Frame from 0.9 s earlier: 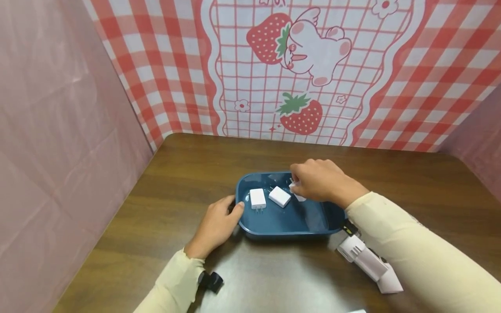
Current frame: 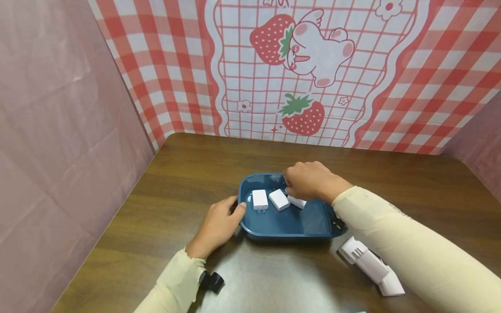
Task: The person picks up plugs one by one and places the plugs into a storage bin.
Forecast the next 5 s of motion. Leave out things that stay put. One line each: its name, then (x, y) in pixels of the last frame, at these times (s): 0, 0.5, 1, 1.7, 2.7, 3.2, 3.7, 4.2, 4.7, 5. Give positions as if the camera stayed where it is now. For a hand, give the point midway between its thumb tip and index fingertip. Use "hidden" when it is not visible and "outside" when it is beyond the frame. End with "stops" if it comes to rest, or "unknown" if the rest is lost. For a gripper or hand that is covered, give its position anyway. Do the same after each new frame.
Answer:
right hand: (295, 191) (294, 185) (299, 185) (317, 187) (354, 207) (368, 228) (374, 247) (372, 259) (365, 259) (366, 262)

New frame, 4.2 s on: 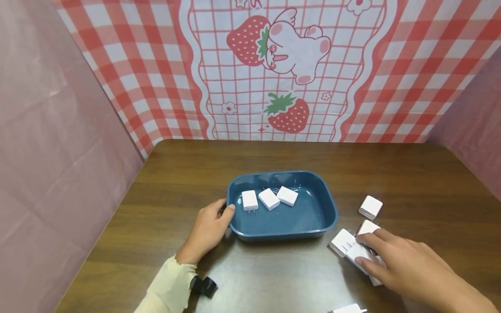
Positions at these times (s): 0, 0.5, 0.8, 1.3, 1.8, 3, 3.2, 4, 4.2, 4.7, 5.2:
white charger plug: (359, 257) (358, 267) (359, 266) (359, 266) (359, 265) (368, 248) (368, 242) (354, 219) (344, 213) (313, 204) (293, 201)
right hand: (359, 251) (352, 251) (354, 255) (353, 258) (353, 254) (373, 241) (373, 237) (364, 219) (356, 213) (322, 205) (300, 202)

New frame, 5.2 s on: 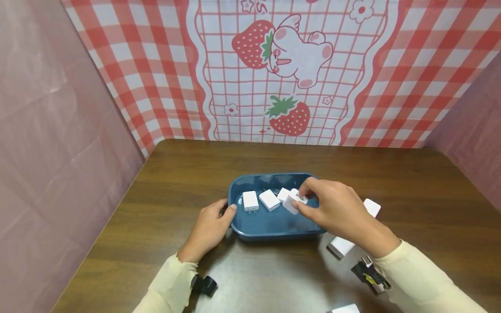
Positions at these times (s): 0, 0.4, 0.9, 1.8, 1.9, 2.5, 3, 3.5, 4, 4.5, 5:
white charger plug: (294, 202) (280, 210) (261, 217) (245, 223) (245, 223) (247, 223) stops
right hand: (301, 202) (282, 207) (263, 214) (245, 216) (245, 215) (252, 211) (284, 201) (327, 202) (353, 211) (380, 229) (386, 239)

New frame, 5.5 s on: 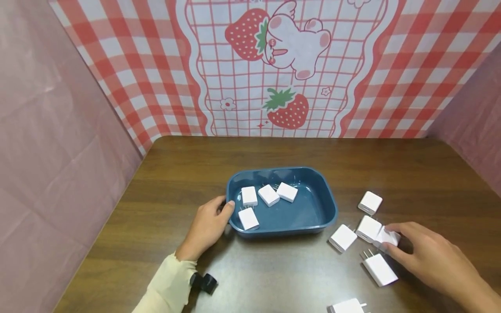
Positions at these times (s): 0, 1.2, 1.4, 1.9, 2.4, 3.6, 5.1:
white charger plug: (387, 238) (388, 240) (389, 240) (394, 233) (391, 223) (351, 199) (283, 199)
right hand: (385, 238) (384, 238) (385, 238) (392, 230) (388, 218) (355, 200) (283, 202)

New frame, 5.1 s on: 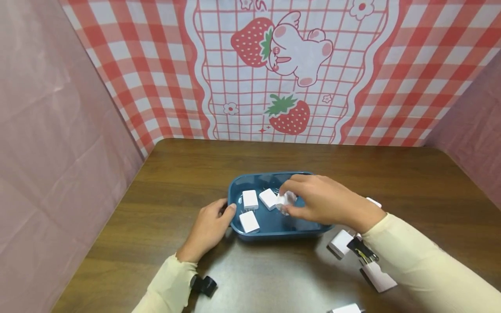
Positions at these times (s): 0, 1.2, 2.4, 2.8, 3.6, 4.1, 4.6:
white charger plug: (286, 203) (267, 216) (268, 220) stops
right hand: (285, 205) (267, 220) (275, 212) (290, 213) (354, 232) (370, 252) (370, 259)

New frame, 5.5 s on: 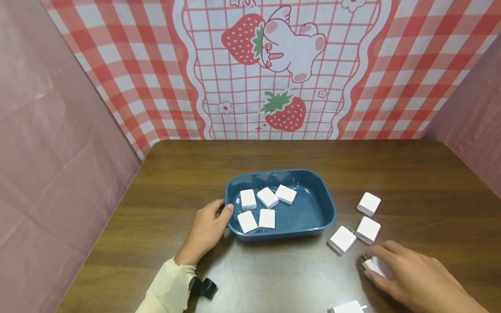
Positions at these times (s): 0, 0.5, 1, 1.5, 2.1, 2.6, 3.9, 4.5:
white charger plug: (376, 267) (376, 266) (374, 263) (371, 256) (372, 238) (351, 216) (289, 215) (285, 217)
right hand: (368, 267) (370, 267) (370, 257) (367, 248) (376, 234) (357, 214) (285, 204) (287, 204)

